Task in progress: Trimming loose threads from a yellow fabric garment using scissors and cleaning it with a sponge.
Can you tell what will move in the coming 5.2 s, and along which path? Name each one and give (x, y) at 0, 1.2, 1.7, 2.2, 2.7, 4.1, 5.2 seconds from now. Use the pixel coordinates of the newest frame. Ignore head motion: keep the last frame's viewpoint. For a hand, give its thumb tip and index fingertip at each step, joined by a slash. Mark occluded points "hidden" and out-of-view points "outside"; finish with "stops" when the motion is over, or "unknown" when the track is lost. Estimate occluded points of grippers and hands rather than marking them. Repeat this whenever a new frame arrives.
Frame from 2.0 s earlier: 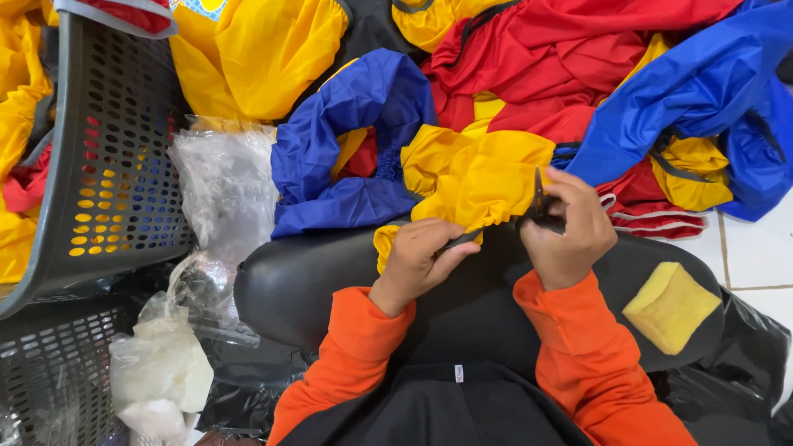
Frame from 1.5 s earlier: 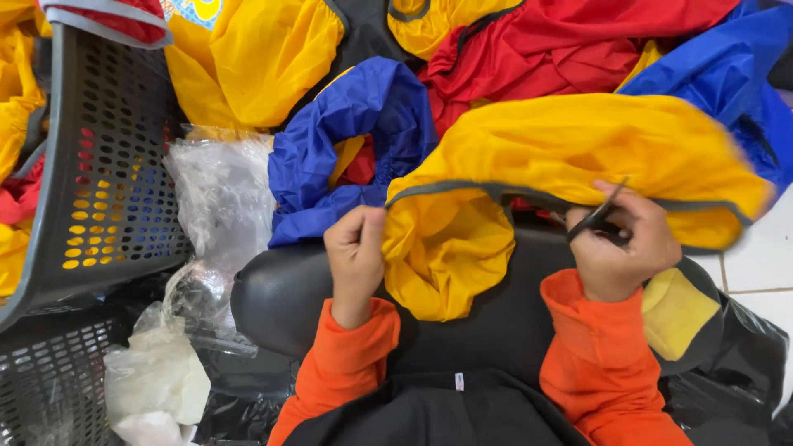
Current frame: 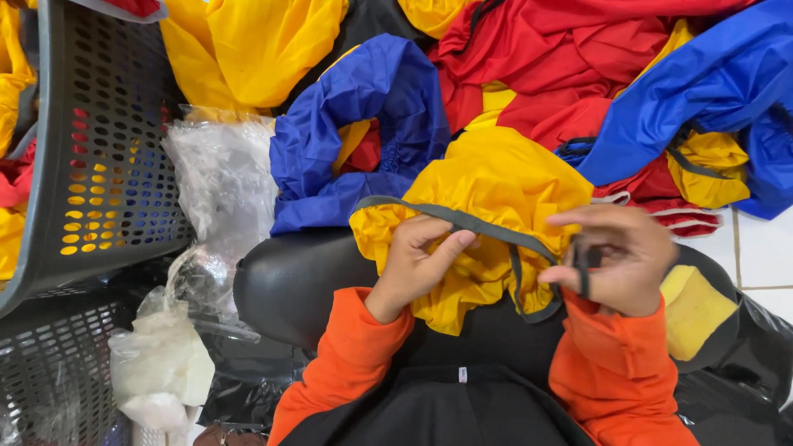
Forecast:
yellow fabric garment with gray trim: (486, 213) (469, 212) (467, 207) (472, 207) (469, 209) stops
black-handled scissors: (581, 260) (527, 277) (515, 264) (514, 259) (524, 264) (506, 263) (521, 250)
right hand: (537, 283)/(560, 221) (514, 312)/(514, 279) (493, 279)/(522, 258) (496, 264)/(525, 257) (496, 277)/(532, 256) (486, 276)/(516, 262) (497, 264)/(535, 246)

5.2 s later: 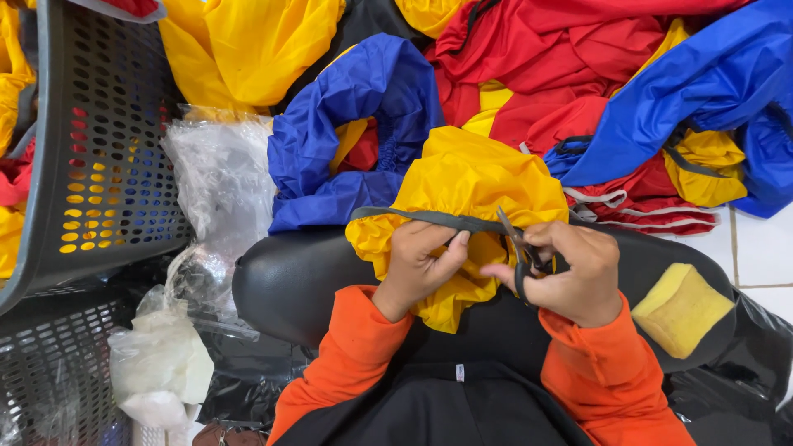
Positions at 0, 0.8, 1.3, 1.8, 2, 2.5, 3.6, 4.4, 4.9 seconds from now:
yellow fabric garment with gray trim: (463, 207) (465, 207) (463, 208) (463, 210) (463, 210) (462, 209) (456, 213) (449, 214) (449, 214)
black-handled scissors: (519, 248) (506, 253) (546, 244) (520, 257) (513, 256) (503, 253) (492, 248) (486, 240) (485, 243)
left hand: (465, 236)/(468, 238) (466, 224)/(467, 224) (463, 231)/(467, 238) (462, 229)/(465, 250) (460, 225)/(470, 247) (459, 225)/(464, 244) (455, 213)/(454, 245) (447, 207)/(451, 238) (449, 207)/(450, 243)
right hand: (496, 261)/(533, 243) (496, 259)/(526, 264) (513, 235)/(550, 224) (488, 269)/(524, 242) (496, 268)/(527, 251) (490, 263)/(518, 252) (478, 257)/(513, 253) (475, 244)/(506, 250) (468, 254)/(500, 247)

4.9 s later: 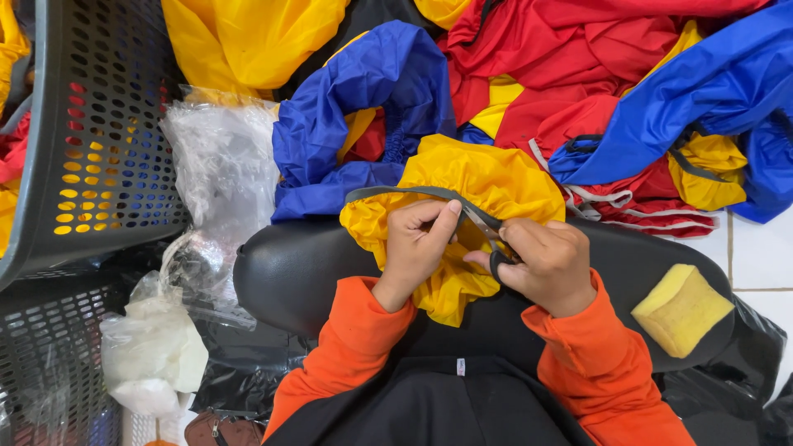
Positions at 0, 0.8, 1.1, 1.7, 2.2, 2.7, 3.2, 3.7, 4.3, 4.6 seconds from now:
yellow fabric garment with gray trim: (458, 208) (462, 208) (461, 209) (474, 209) (475, 218) (473, 229) (467, 223) (474, 221) (482, 226) (480, 220)
black-handled scissors: (492, 239) (525, 231) (520, 240) (557, 237) (551, 229) (555, 220) (514, 248) (528, 228) (533, 247) (520, 238)
left hand: (459, 201)/(459, 237) (459, 216)/(464, 233) (482, 227)/(469, 222) (496, 261)/(504, 206) (483, 242)/(481, 269) (468, 219)/(483, 202) (472, 221)/(465, 226) (469, 231)/(486, 216) (464, 210)/(475, 212) (466, 217)/(467, 212)
right hand: (475, 249)/(507, 243) (493, 228)/(526, 220) (499, 235)/(517, 225) (534, 257)/(532, 248) (524, 241)/(524, 226) (513, 202)/(545, 197) (487, 226)/(498, 226) (505, 208)/(519, 200) (495, 228)/(515, 207) (481, 233)/(507, 205)

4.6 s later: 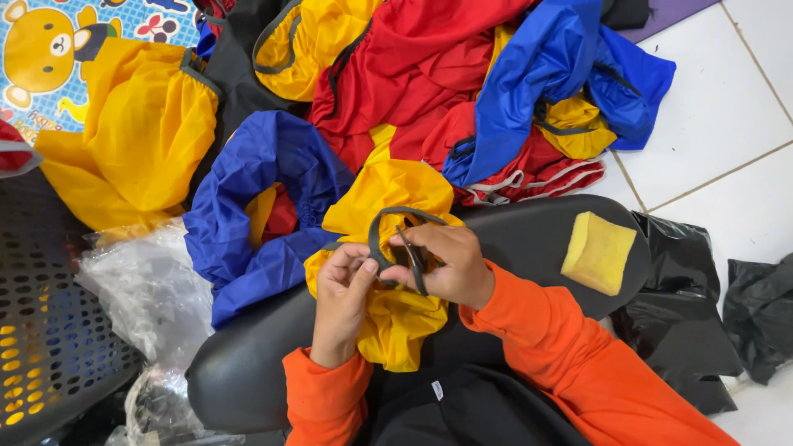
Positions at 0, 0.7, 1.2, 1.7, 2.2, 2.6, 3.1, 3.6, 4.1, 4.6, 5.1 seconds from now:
yellow fabric garment with gray trim: (388, 254) (377, 238) (374, 239) (381, 241) (391, 266) (384, 262) (371, 260) (366, 259) (361, 257) (367, 259) (364, 263)
black-handled scissors: (413, 260) (392, 294) (391, 276) (402, 306) (411, 302) (416, 291) (410, 285) (410, 285) (411, 284) (408, 278) (412, 271)
left hand: (375, 257)/(374, 251) (352, 259)/(349, 260) (354, 255)/(341, 245) (373, 253)/(360, 238) (377, 262)/(377, 256) (378, 261)/(375, 255) (378, 260)/(365, 244) (367, 253)/(357, 240) (374, 257)/(361, 243) (374, 258)/(364, 241) (383, 261)/(372, 243)
right hand: (380, 269)/(390, 238) (390, 347)/(393, 288) (375, 309)/(384, 256) (394, 358)/(392, 296) (381, 322)/(406, 278) (388, 305)/(417, 278) (390, 288)/(410, 271) (393, 290)/(413, 278) (393, 301)/(410, 278) (391, 291)/(411, 272) (397, 278)/(415, 265)

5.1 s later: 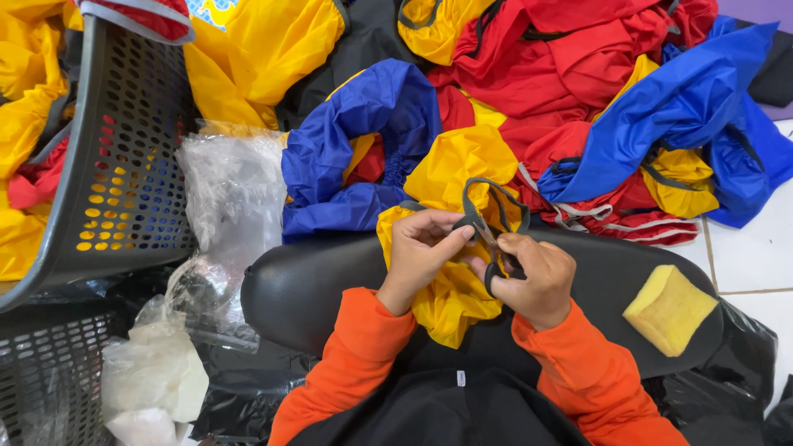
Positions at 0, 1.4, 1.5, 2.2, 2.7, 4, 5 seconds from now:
right hand: (477, 252)/(501, 246) (482, 251)/(503, 246) (483, 251)/(502, 246) (465, 271)/(497, 250) (478, 252)/(501, 246) (470, 251)/(498, 245) (482, 246)/(499, 246)

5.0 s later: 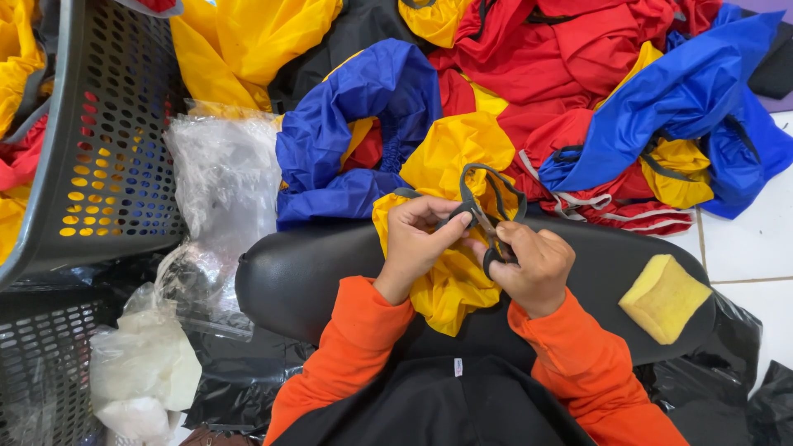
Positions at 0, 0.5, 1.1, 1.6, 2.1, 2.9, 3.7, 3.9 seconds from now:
yellow fabric garment with gray trim: (452, 216) (453, 215) (453, 214) (453, 215) (448, 232) (470, 235) (583, 325) (560, 353)
black-handled scissors: (493, 238) (493, 238) (498, 237) (508, 226) (570, 385) (597, 404) (616, 429) (625, 442)
left hand: (470, 216)/(466, 200) (483, 226)/(479, 208) (475, 219)/(470, 204) (477, 217)/(467, 208) (422, 190)/(428, 233) (480, 216)/(473, 222) (593, 414)/(615, 409) (528, 379)/(544, 414)
right hand: (482, 235)/(499, 234) (491, 241)/(496, 236) (486, 235)/(504, 235) (483, 228)/(511, 220) (557, 414)/(585, 386) (573, 389)/(600, 390) (587, 434)/(619, 356) (648, 374)/(617, 359)

